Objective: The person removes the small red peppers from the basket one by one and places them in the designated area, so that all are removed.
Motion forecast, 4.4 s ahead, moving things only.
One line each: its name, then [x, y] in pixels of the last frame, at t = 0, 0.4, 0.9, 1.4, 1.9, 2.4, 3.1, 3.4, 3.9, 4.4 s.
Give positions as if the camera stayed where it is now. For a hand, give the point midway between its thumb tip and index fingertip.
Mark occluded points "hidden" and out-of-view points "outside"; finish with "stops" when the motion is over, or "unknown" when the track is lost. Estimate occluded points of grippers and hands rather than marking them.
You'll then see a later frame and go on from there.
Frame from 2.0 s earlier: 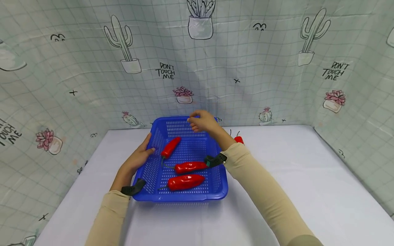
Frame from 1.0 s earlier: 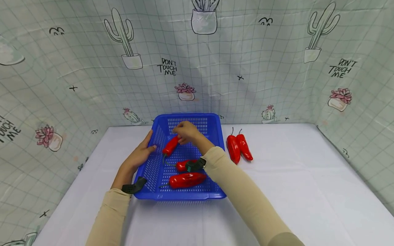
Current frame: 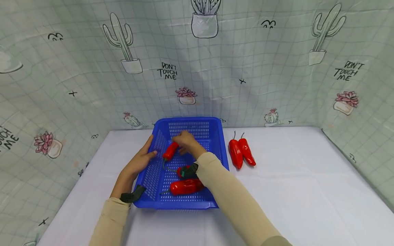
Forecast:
small red pepper: [171, 151] [169, 152] [168, 152] [169, 155] [167, 157] [165, 154] [166, 145] [175, 141] [178, 135] [189, 134]
right hand: [178, 138] [172, 140] [169, 141] [168, 145] [167, 149] [168, 152] [169, 148] [172, 134] [176, 123] [186, 121]

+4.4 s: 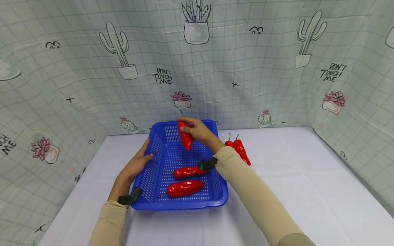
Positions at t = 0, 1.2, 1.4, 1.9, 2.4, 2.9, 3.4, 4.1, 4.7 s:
small red pepper: [185, 135] [211, 131] [215, 130] [226, 132] [236, 135] [245, 138] [250, 144] [253, 148] [254, 153]
right hand: [181, 124] [206, 119] [210, 119] [220, 121] [233, 123] [242, 129] [247, 135] [248, 138] [248, 141]

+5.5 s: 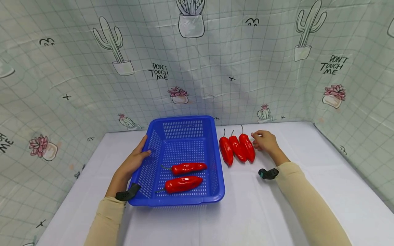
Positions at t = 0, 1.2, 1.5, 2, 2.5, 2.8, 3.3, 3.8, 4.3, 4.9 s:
small red pepper: [188, 168] [188, 168] [188, 168] [188, 168] [188, 168] [188, 168] [188, 168] [188, 168] [189, 171] [188, 176]
right hand: [253, 135] [243, 114] [233, 112] [216, 111] [199, 114] [187, 120] [178, 139] [179, 166] [184, 171] [183, 175]

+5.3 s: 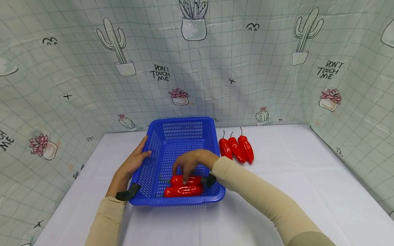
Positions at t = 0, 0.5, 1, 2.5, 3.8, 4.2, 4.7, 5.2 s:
small red pepper: [187, 180] [188, 184] [185, 180] [179, 169] [185, 149] [189, 144] [197, 141] [208, 139]
right hand: [181, 180] [182, 183] [173, 177] [171, 165] [179, 142] [184, 137] [192, 133] [205, 131]

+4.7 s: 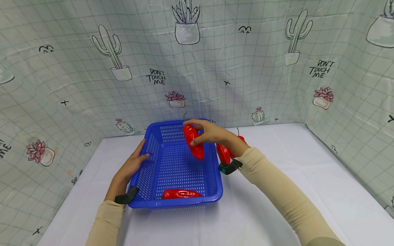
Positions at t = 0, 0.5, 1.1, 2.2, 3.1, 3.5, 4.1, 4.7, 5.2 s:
small red pepper: [194, 142] [205, 140] [216, 138] [232, 138] [246, 140] [249, 142] [251, 144] [252, 145] [253, 148]
right hand: [189, 135] [201, 132] [212, 129] [228, 128] [242, 131] [246, 133] [248, 135] [250, 136] [250, 138]

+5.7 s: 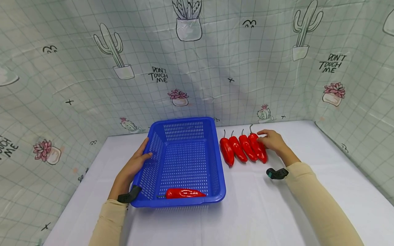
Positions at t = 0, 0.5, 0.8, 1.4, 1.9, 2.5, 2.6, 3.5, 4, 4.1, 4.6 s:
right hand: [258, 136] [258, 139] [260, 135] [247, 120] [229, 112] [211, 113] [207, 116] [177, 147] [174, 172] [174, 175] [173, 185]

